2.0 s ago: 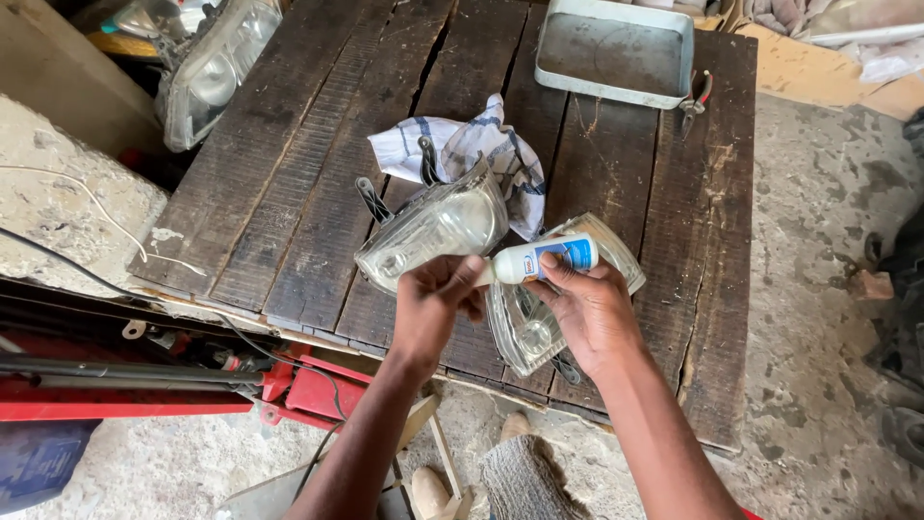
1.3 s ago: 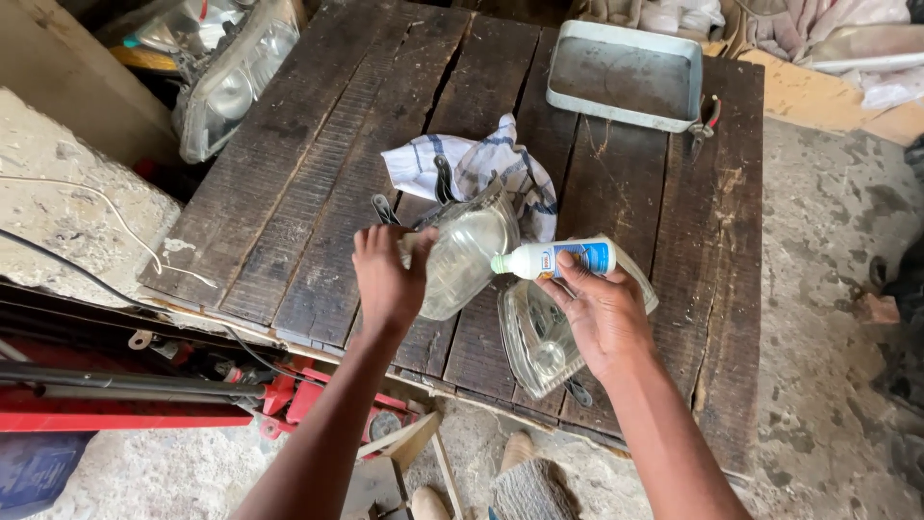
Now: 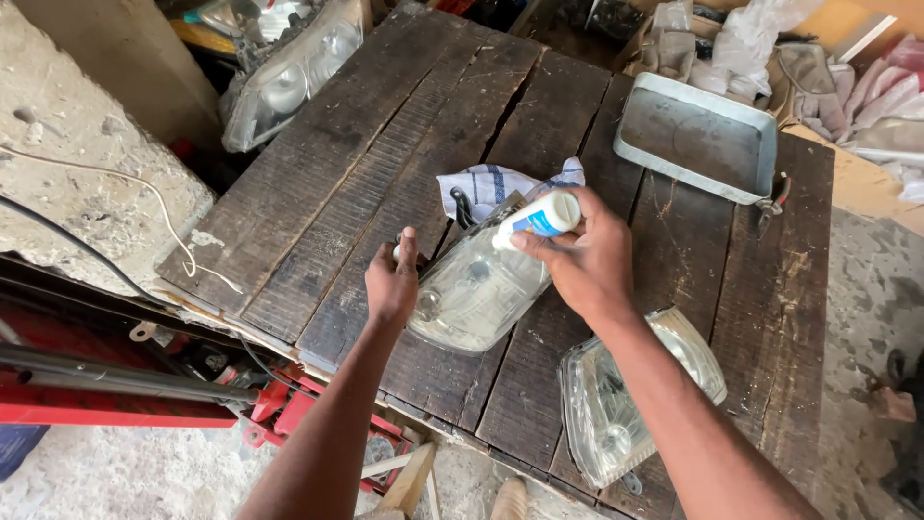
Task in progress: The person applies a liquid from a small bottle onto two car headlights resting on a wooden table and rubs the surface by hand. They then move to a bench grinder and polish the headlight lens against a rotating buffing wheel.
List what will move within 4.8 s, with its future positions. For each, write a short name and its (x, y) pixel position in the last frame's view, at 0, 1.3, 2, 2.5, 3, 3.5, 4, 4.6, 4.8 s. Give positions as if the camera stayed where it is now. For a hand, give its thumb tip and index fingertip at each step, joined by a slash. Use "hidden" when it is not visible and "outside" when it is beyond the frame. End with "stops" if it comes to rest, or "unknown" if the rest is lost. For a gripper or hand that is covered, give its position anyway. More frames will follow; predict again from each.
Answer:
small white bottle with blue label: (540, 220) (515, 233) (570, 236) (584, 243) (603, 295) (625, 306) (642, 312) (659, 312) (660, 308)
white bottle cap: (399, 253) (404, 250) (411, 250) (439, 256) (497, 274) (564, 295) (583, 298) (605, 304) (605, 297)
left hand: (406, 234)/(414, 262) (417, 233)/(417, 262) (435, 236)/(410, 252) (458, 237)/(452, 242) (543, 270)/(537, 275) (579, 330)/(552, 260) (601, 321)/(564, 265) (640, 320)/(624, 267) (631, 312)/(613, 285)
right hand: (513, 231)/(544, 196) (492, 250)/(519, 215) (539, 246)/(578, 219) (564, 243)/(594, 240) (609, 282)/(604, 285) (635, 293)/(621, 297) (657, 299)/(639, 302) (664, 295)/(645, 299) (669, 291)/(648, 295)

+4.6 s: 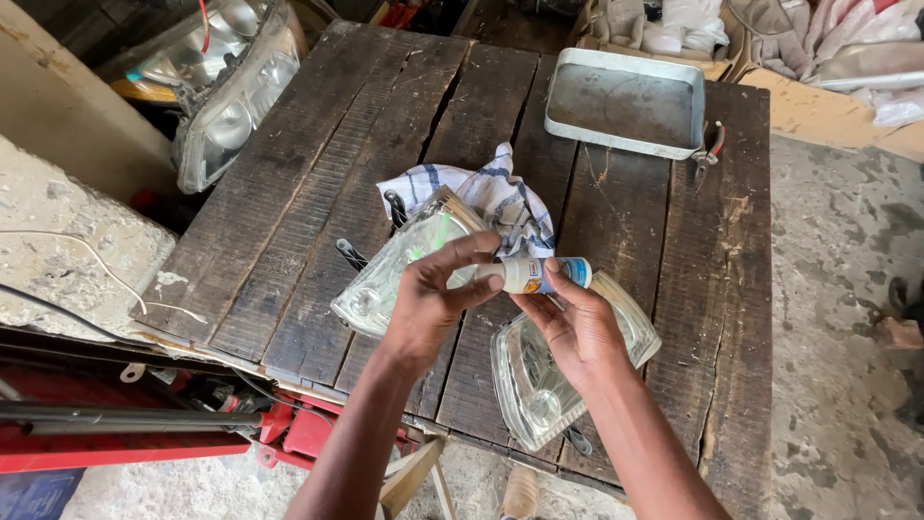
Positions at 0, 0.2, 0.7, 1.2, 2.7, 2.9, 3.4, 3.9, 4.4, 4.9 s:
small white bottle with blue label: (544, 274) (548, 271) (557, 257) (570, 217) (586, 247) stops
white bottle cap: (489, 274) (495, 269) (509, 252) (537, 208) (599, 231) stops
left hand: (512, 284)/(500, 238) (512, 278)/(500, 257) (524, 243)/(512, 245) (555, 213)/(551, 188) (359, 256)/(362, 280) (365, 257)/(362, 284) (365, 255)/(373, 276) (368, 256)/(371, 276) (368, 253)/(372, 275) (367, 249)/(365, 279)
right hand: (550, 257)/(543, 264) (556, 254)/(547, 261) (570, 243)/(559, 251) (607, 225)/(579, 260) (380, 286)/(408, 236) (396, 265)/(426, 219) (397, 246)/(431, 201) (393, 215)/(426, 182) (413, 193)/(449, 182) (400, 241)/(445, 214)

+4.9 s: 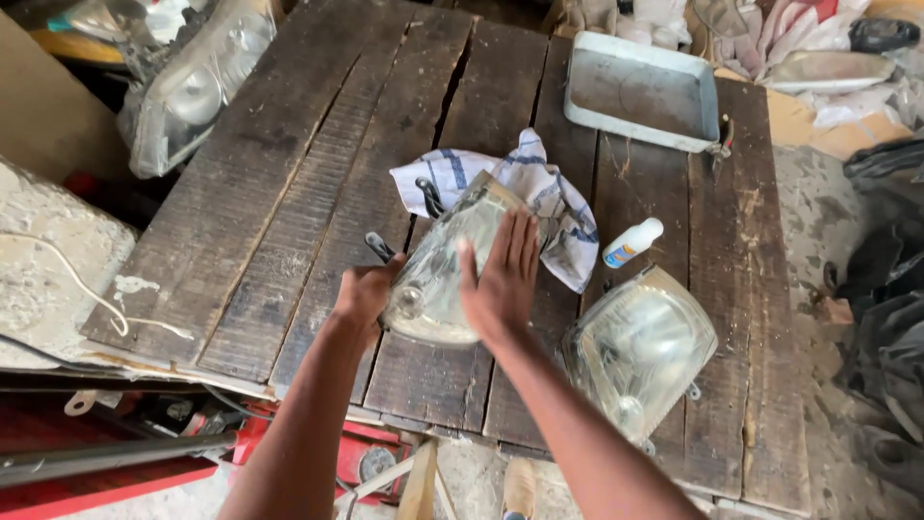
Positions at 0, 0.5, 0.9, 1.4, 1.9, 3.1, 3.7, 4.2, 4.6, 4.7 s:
left hand: (414, 252)/(413, 287) (413, 254)/(414, 281) (411, 257)/(411, 280) (417, 255)/(411, 281) (412, 261)/(412, 279) (419, 255)/(418, 276) (410, 254)/(416, 272) (414, 256)/(413, 274) (411, 255)/(411, 270) (421, 253)/(420, 268)
right hand: (461, 243)/(508, 211) (464, 237)/(499, 199) (455, 259)/(479, 214) (452, 289)/(472, 240) (410, 311)/(403, 267) (429, 293)/(438, 239) (457, 297)/(502, 257) (474, 189)/(499, 173) (439, 284)/(484, 238) (406, 306)/(423, 259)

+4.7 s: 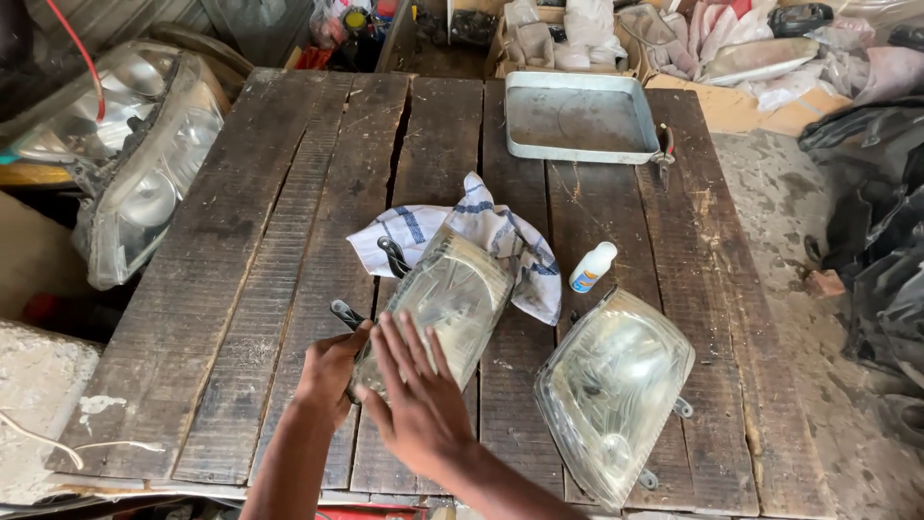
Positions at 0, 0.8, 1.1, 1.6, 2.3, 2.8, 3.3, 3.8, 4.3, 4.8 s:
clear car headlight with black brackets: (432, 315) (430, 318) (431, 320) (433, 319) (434, 318) (432, 318) (442, 325) stops
left hand: (379, 319)/(383, 333) (373, 325)/(385, 330) (375, 326)/(385, 333) (380, 323)/(388, 338) (378, 321)/(381, 342) (377, 322)/(386, 338) (374, 339)/(377, 347) (399, 318)/(398, 330) (383, 313)/(385, 329) (368, 349)/(341, 391)
right hand: (360, 384)/(374, 329) (373, 399)/(399, 328) (372, 447)/(426, 381) (432, 352)/(485, 312) (408, 321)/(442, 271) (420, 376)/(474, 336) (348, 323)/(343, 278) (397, 355)/(394, 309) (493, 486)/(484, 429) outside

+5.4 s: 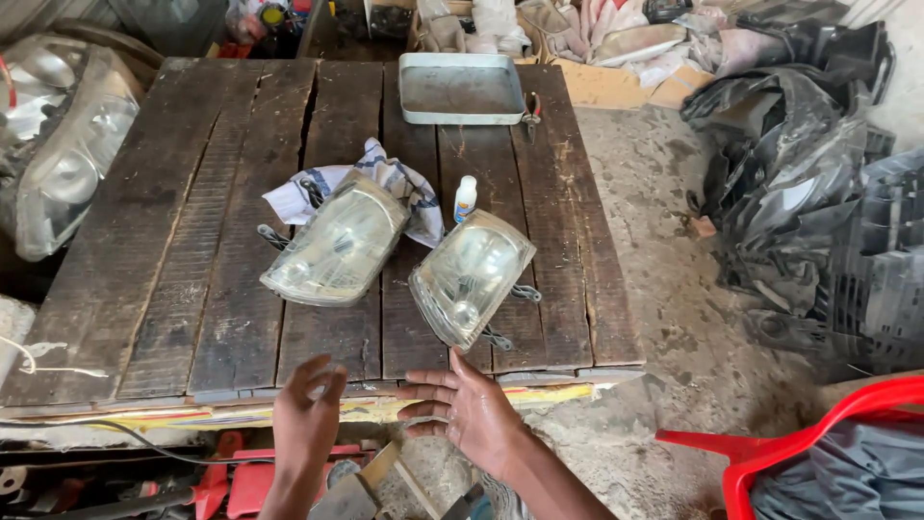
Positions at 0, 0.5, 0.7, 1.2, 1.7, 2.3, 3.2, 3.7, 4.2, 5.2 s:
left hand: (344, 368)/(328, 357) (339, 369)/(337, 363) (357, 368)/(347, 360) (410, 320)/(404, 319) (416, 279)/(422, 297) (417, 261)/(412, 276) (412, 272)/(412, 279) (411, 271)/(413, 275) (410, 268)/(412, 272) (409, 262)/(411, 268)
right hand: (452, 349)/(403, 376) (436, 350)/(395, 389) (434, 349)/(397, 386) (474, 318)/(462, 313) (498, 245)/(496, 234) (460, 287)/(471, 249) (467, 285)/(482, 248) (446, 296)/(456, 252) (466, 275)/(486, 242) (464, 263)/(481, 230)

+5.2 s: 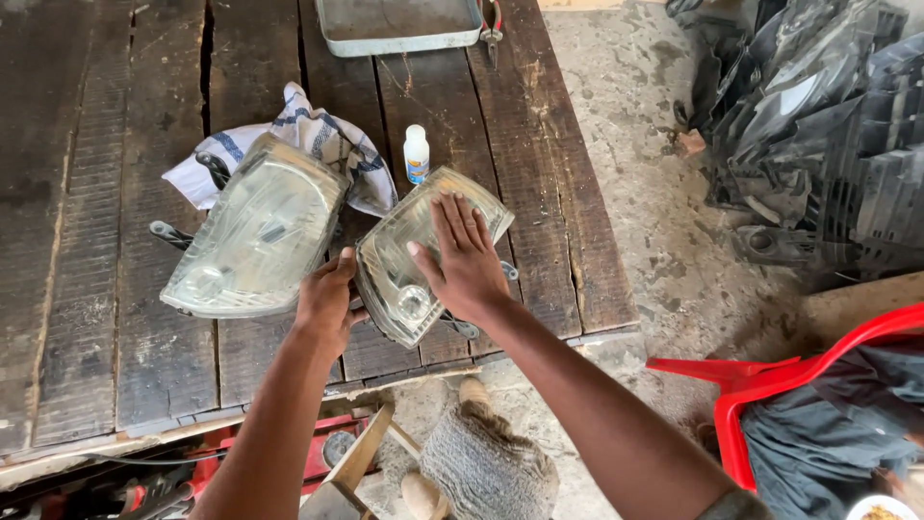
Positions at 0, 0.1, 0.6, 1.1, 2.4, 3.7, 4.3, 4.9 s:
left hand: (348, 252)/(356, 254) (349, 251)/(355, 254) (349, 246)/(354, 251) (351, 242)/(352, 247) (356, 237)/(361, 243) stops
right hand: (414, 249)/(432, 202) (414, 277)/(428, 226) (377, 291)/(370, 245) (417, 253)/(434, 207) (372, 274)/(370, 232) (380, 279)/(381, 225) (421, 251)/(448, 208) (422, 264)/(437, 210)

